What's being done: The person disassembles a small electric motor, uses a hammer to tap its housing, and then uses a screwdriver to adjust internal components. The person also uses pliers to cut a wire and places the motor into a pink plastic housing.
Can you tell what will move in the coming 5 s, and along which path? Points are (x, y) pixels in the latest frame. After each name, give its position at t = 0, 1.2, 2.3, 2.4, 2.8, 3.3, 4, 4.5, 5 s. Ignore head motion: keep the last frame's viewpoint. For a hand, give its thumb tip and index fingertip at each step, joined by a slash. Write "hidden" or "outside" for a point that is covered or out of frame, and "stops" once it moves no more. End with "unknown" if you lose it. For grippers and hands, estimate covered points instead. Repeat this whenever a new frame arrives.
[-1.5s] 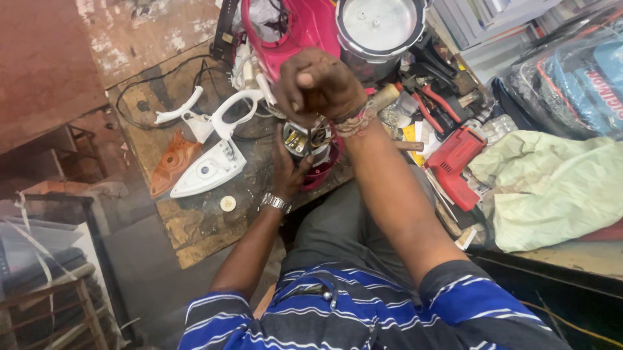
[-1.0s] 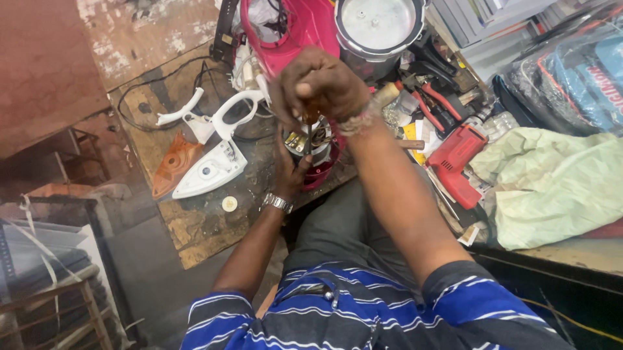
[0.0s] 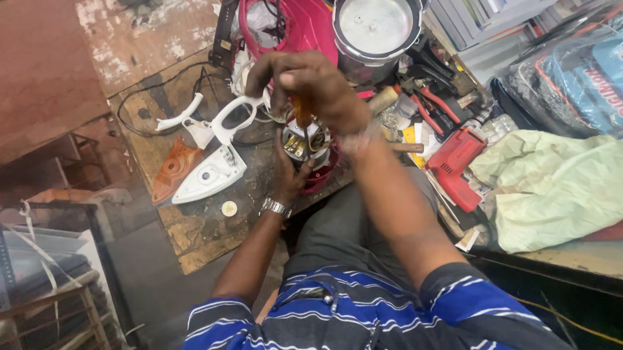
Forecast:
right hand: (283, 67)/(276, 89) (303, 66)/(299, 90) (297, 66)/(290, 91) (293, 62)/(283, 89) (286, 68)/(274, 84) (294, 72)/(284, 87) (293, 69)/(291, 92) (291, 60)/(285, 77) (284, 83)/(278, 101)

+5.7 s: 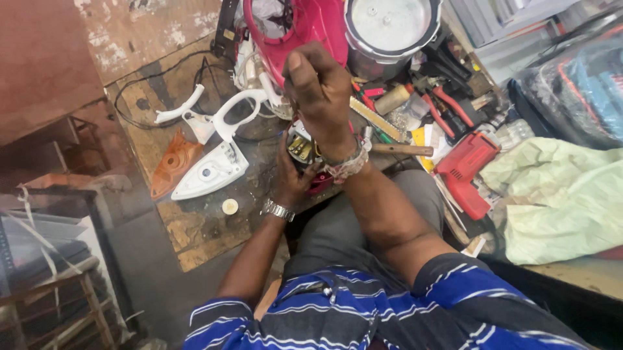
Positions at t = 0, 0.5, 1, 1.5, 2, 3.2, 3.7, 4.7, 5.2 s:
amber-handled screwdriver: (340, 125) (356, 119) (474, 114) (444, 126) (417, 136) stops
grey metal electric motor: (303, 146) (314, 140) (311, 139) (303, 134) (274, 105) (311, 118) (313, 120) (270, 133) (273, 138)
left hand: (318, 166)/(283, 135) (317, 163)/(286, 131) (328, 162)/(271, 125) (326, 155)/(272, 121) (297, 123)/(234, 90) (308, 131)/(280, 98) (307, 134)/(280, 98) (287, 147)/(228, 113) (293, 153)/(237, 117)
right hand: (296, 66)/(290, 77) (366, 97)/(372, 78) (472, 121)/(480, 118) (421, 134)/(424, 128) (327, 137)/(331, 118) (338, 144)/(351, 119) (339, 146)/(353, 121) (313, 158)/(324, 134) (314, 160)/(322, 137)

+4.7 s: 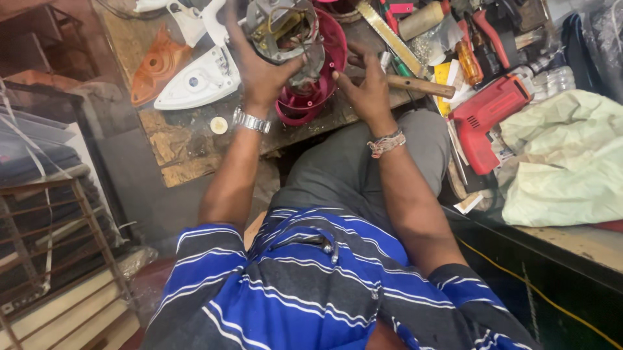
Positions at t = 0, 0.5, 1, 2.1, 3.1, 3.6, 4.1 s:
grey metal electric motor: (285, 35) (288, 42) (304, 51) (329, 44) (333, 38) (327, 36) (326, 41)
red-handled pliers: (480, 33) (480, 33) (480, 33) (480, 11) (523, 11) (442, 4) (368, 14)
left hand: (305, 56)/outside (312, 66)/(243, 7) (329, 76)/(261, 23) (329, 15)/(331, 4) (346, 42)/outside (340, 38)/outside (342, 40)/(315, 3)
right hand: (335, 75)/(353, 43) (337, 77)/(349, 47) (348, 72)/(356, 45) (477, 30)/(491, 24) (543, 23)/(560, 13) (446, 41)/(444, 13) (406, 44)/(392, 16)

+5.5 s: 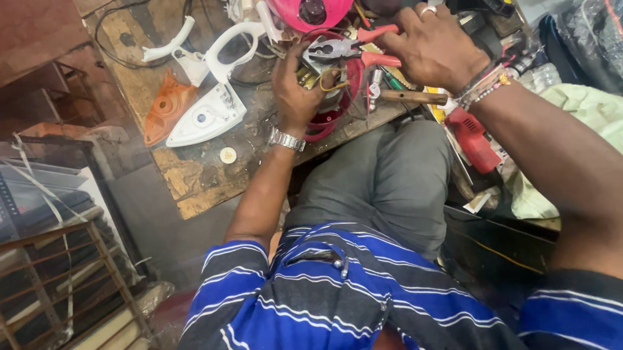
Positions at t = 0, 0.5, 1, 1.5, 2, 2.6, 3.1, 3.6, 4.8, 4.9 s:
grey metal electric motor: (322, 70) (323, 65) (324, 68) (317, 72) (294, 40) (325, 47) (333, 53) (321, 66) (335, 83) (335, 84)
red-handled pliers: (356, 48) (356, 60) (473, 57) (469, 42) (458, 47) stops
beige oil bottle with red cap: (415, 40) (415, 40) (415, 40) (415, 40) (415, 40) (415, 40) (415, 40) (405, 42) (358, 31) (357, 33)
left hand: (335, 71)/(306, 45) (337, 73)/(305, 40) (331, 111)/(271, 52) (340, 95)/(267, 50) (288, 46)/(251, 25) (320, 63)/(281, 21) (333, 68)/(281, 17) (311, 73)/(275, 42) (333, 82)/(295, 62) (333, 82)/(295, 62)
right hand: (391, 63)/(391, 43) (389, 89)/(390, 82) (472, 82)/(481, 55) (468, 71)/(471, 48) (364, 76)/(381, 37) (362, 84)/(384, 46) (368, 88)/(390, 52) (398, 51)/(406, 34) (348, 46)/(371, 5) (347, 49)/(368, 6)

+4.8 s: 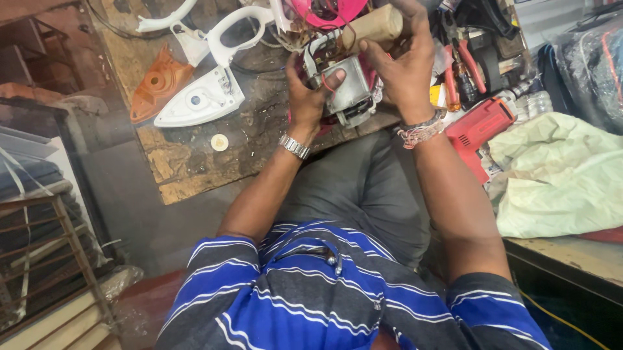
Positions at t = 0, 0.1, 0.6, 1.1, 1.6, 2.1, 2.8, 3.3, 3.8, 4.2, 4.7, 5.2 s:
grey metal electric motor: (340, 78) (339, 79) (340, 80) (339, 77) (339, 79) (341, 79) (340, 79) (341, 80) (337, 81) (333, 79) (341, 63) (338, 55)
beige oil bottle with red cap: (372, 28) (371, 30) (372, 36) (370, 35) (371, 40) (370, 42) (368, 37) (428, 38) (486, 68) (438, 78) (433, 96) (420, 98)
left hand: (339, 76)/(300, 51) (339, 76)/(300, 51) (341, 78)/(301, 52) (339, 77)/(301, 51) (339, 76)/(301, 52) (339, 77)/(301, 51) (340, 77)/(301, 52) (339, 79)/(300, 52) (334, 77)/(299, 51) (329, 76)/(295, 50) (339, 69)/(291, 27) (340, 69)/(289, 20)
right hand: (361, 42)/(391, 3) (359, 45)/(388, 4) (357, 51)/(389, 10) (358, 53)/(390, 10) (360, 56)/(391, 14) (356, 58)/(388, 15) (356, 53)/(386, 12) (429, 48)/(467, 24) (468, 79)/(505, 60) (430, 88)/(447, 63) (416, 83)/(435, 64) (370, 91)/(377, 63)

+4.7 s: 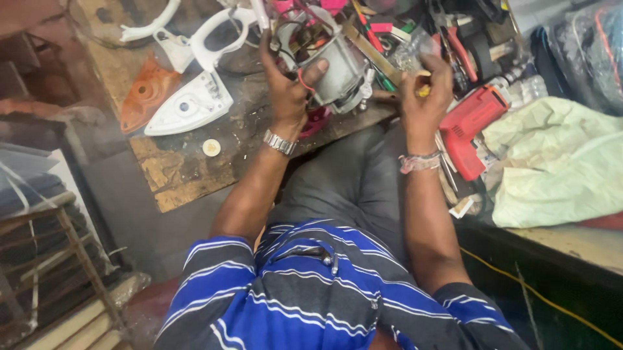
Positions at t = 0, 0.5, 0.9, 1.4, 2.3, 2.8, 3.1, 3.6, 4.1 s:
grey metal electric motor: (325, 58) (321, 50) (324, 54) (325, 56) (325, 57) (289, 62) (292, 65) (296, 64) (299, 69)
beige oil bottle with red cap: (421, 86) (407, 89) (407, 89) (407, 89) (407, 89) (396, 83) stops
left hand: (323, 64)/(273, 24) (323, 64)/(269, 17) (326, 69)/(273, 17) (327, 70)/(275, 19) (327, 70)/(283, 21) (311, 72)/(236, 34) (319, 83)/(241, 39) (318, 80)/(244, 39) (325, 86)/(247, 44)
right hand: (403, 73)/(422, 53) (356, 84)/(363, 56) (362, 86)/(375, 57) (368, 84)/(376, 61) (367, 89)/(376, 65) (384, 78)/(428, 56) (383, 80)/(423, 58) (383, 82)/(422, 60) (391, 81)/(431, 60)

